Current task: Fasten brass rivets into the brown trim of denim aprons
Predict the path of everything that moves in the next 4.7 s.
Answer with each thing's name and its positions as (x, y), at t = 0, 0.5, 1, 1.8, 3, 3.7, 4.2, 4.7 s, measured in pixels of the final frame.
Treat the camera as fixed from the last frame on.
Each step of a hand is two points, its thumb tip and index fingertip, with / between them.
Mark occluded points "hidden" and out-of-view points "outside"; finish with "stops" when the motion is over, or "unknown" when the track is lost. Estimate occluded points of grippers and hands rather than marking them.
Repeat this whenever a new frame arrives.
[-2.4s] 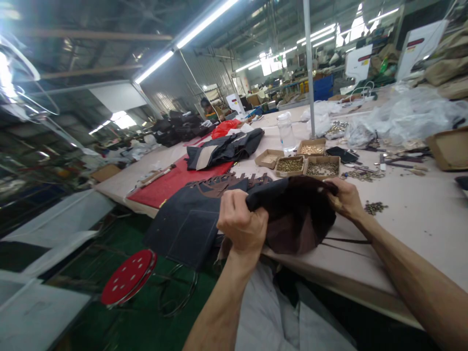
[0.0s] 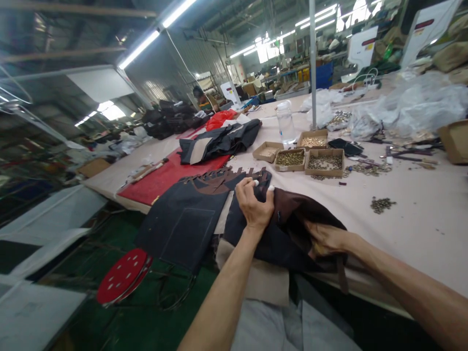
left hand: (268, 193)/(259, 188) (294, 215)/(303, 199) (311, 231)/(312, 232) (318, 250)/(321, 235) (320, 230)/(321, 225) (319, 225)/(313, 215) (321, 224)/(313, 212) (318, 222)/(312, 210)
right hand: (313, 250)/(295, 218) (317, 243)/(297, 218) (308, 222)/(309, 216) (340, 237)/(333, 234) (339, 230)/(341, 233) (340, 228)/(343, 232) (341, 225)/(339, 229) (352, 223)/(348, 218)

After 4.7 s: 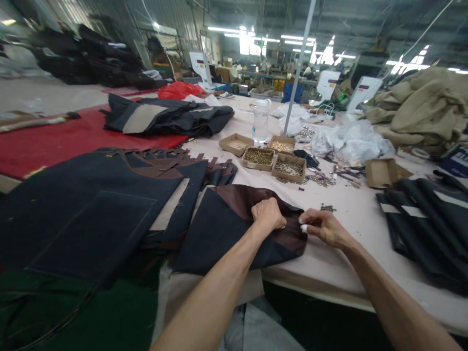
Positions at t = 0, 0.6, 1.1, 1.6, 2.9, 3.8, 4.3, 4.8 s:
small metal pull tab: hidden hidden hidden hidden hidden hidden (321, 185) (276, 215)
right hand: (309, 228)/(305, 223) (338, 211)/(336, 209) (292, 233)/(289, 234) (293, 232)/(290, 232) (289, 231)/(289, 227) (318, 189)/(320, 190) (325, 187)/(326, 188) (281, 222)/(276, 218)

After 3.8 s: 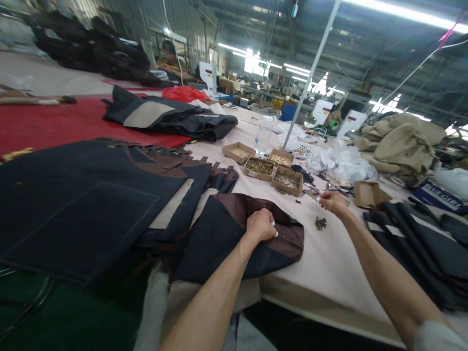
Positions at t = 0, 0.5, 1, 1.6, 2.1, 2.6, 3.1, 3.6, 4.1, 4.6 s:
dark denim apron with brown lining: (240, 237) (239, 236) (242, 239) (247, 244) stops
small metal pull tab: hidden (319, 200) (281, 223) (281, 228) (284, 227) (281, 226) (278, 230) (279, 230) (278, 232) (280, 234)
left hand: (273, 235)/(273, 227) (273, 235)/(273, 227) (281, 226)/(280, 228) (277, 234)/(278, 237) (283, 232)/(281, 229) (277, 231)/(280, 224) (276, 228)/(274, 226) (280, 227)/(273, 223) (275, 233)/(274, 231) (277, 239)/(277, 237)
right hand: (317, 203)/(319, 204) (322, 202)/(323, 203) (285, 230)/(281, 225) (286, 229)/(283, 226) (287, 227)/(286, 226) (283, 228)/(283, 226) (281, 238)/(278, 236) (285, 235)/(281, 236) (284, 235)/(281, 236) (287, 237)/(286, 237)

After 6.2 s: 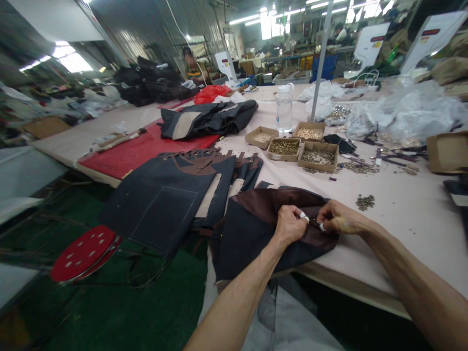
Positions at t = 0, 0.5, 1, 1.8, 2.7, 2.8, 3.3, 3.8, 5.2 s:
dark denim apron with brown lining: (272, 229) (271, 230) (272, 232) (270, 231) (268, 228) (268, 227) (268, 229) (270, 227) (269, 220)
small metal pull tab: (314, 223) (312, 221) (310, 222) (306, 220) (300, 215) (299, 213) (299, 217) (300, 212) (305, 216)
left hand: (305, 220)/(305, 218) (304, 219)/(305, 219) (305, 220)/(305, 219) (306, 224)/(306, 220) (295, 214)/(295, 210) (295, 213)/(294, 209) (293, 217)/(293, 213) (294, 212)/(294, 209) (290, 209)/(287, 202)
right hand: (329, 229)/(325, 229) (324, 228)/(322, 230) (319, 226)/(315, 227) (310, 223)/(316, 225) (304, 222)/(300, 217) (305, 221)/(300, 217) (308, 221)/(305, 221) (307, 215)/(305, 215) (372, 210)/(375, 214)

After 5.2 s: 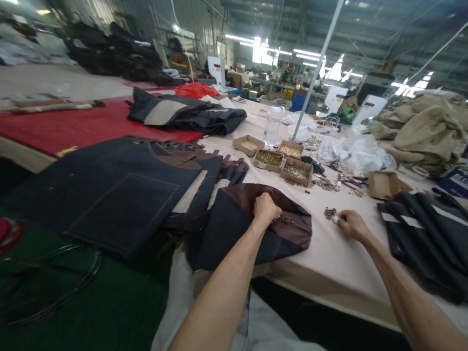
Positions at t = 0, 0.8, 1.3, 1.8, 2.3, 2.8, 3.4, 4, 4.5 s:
left hand: (274, 215)/(271, 208) (277, 219)/(274, 214) (277, 219)/(276, 217) (277, 219)/(276, 218) (277, 217)/(277, 219) (273, 220)/(276, 217) (273, 217)/(276, 215) (278, 239)/(277, 232) (278, 245)/(276, 245)
right hand: (337, 221)/(339, 224) (288, 220)/(286, 220) (286, 219)/(283, 220) (287, 219)/(285, 221) (287, 218)/(284, 219) (288, 216)/(284, 217) (286, 214)/(284, 215) (284, 216)/(283, 215) (279, 218)/(285, 214)

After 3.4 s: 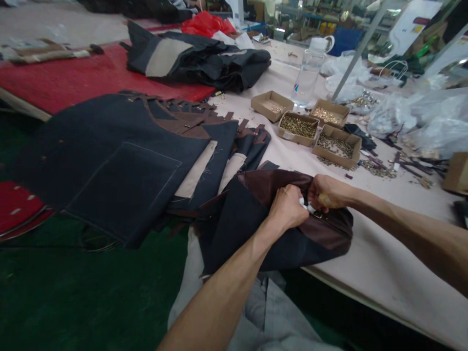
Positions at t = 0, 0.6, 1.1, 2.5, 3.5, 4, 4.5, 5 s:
dark denim apron with brown lining: (276, 220) (269, 227) (268, 225) (266, 234) (264, 233) (270, 237) (268, 231) (270, 229)
left hand: (302, 209)/(304, 207) (309, 246)/(308, 235) (307, 252)/(303, 249) (317, 264)/(306, 266) (315, 250)/(306, 248) (314, 241)/(309, 239) (304, 215)/(310, 215) (307, 222)/(313, 222)
right hand: (318, 207)/(314, 206) (317, 211)/(316, 208) (309, 212)/(318, 208) (326, 227)/(321, 217) (305, 226)/(304, 219) (407, 195)/(407, 199) (393, 218)/(395, 222) (392, 217)/(391, 217)

